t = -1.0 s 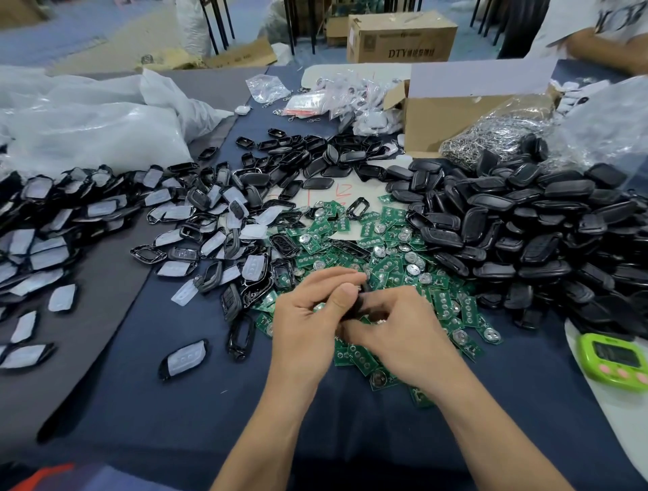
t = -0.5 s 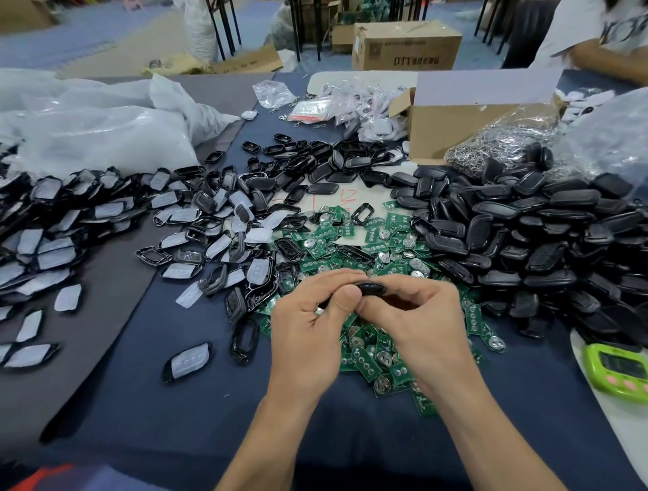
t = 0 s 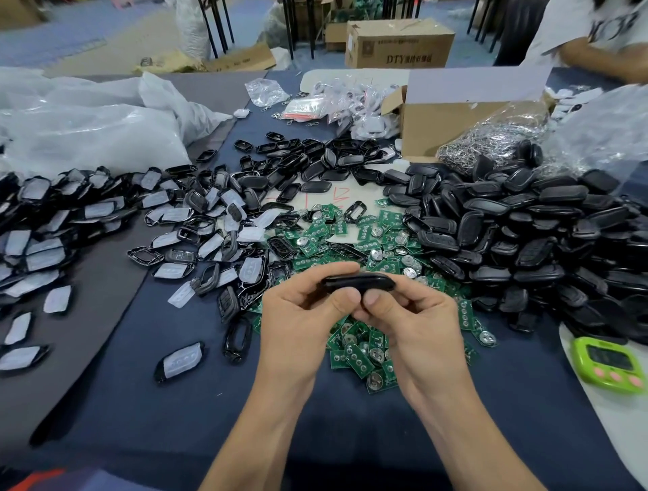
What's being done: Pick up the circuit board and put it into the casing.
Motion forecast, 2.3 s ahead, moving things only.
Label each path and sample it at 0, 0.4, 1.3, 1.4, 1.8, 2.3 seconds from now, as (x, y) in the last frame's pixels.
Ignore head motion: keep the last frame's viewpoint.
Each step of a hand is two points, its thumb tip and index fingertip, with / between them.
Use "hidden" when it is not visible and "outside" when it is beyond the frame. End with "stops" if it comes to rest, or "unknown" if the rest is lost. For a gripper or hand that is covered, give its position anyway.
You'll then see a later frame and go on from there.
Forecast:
left hand: (360, 292)/(359, 265) (361, 287)/(360, 273) (361, 289)/(360, 271) (359, 288)/(360, 274) (361, 289)/(362, 277) (373, 303)/(366, 270)
right hand: (357, 296)/(357, 278) (361, 295)/(368, 266) (364, 298)/(368, 273) (366, 302)/(369, 275) (357, 301)/(372, 289) (371, 307)/(366, 287)

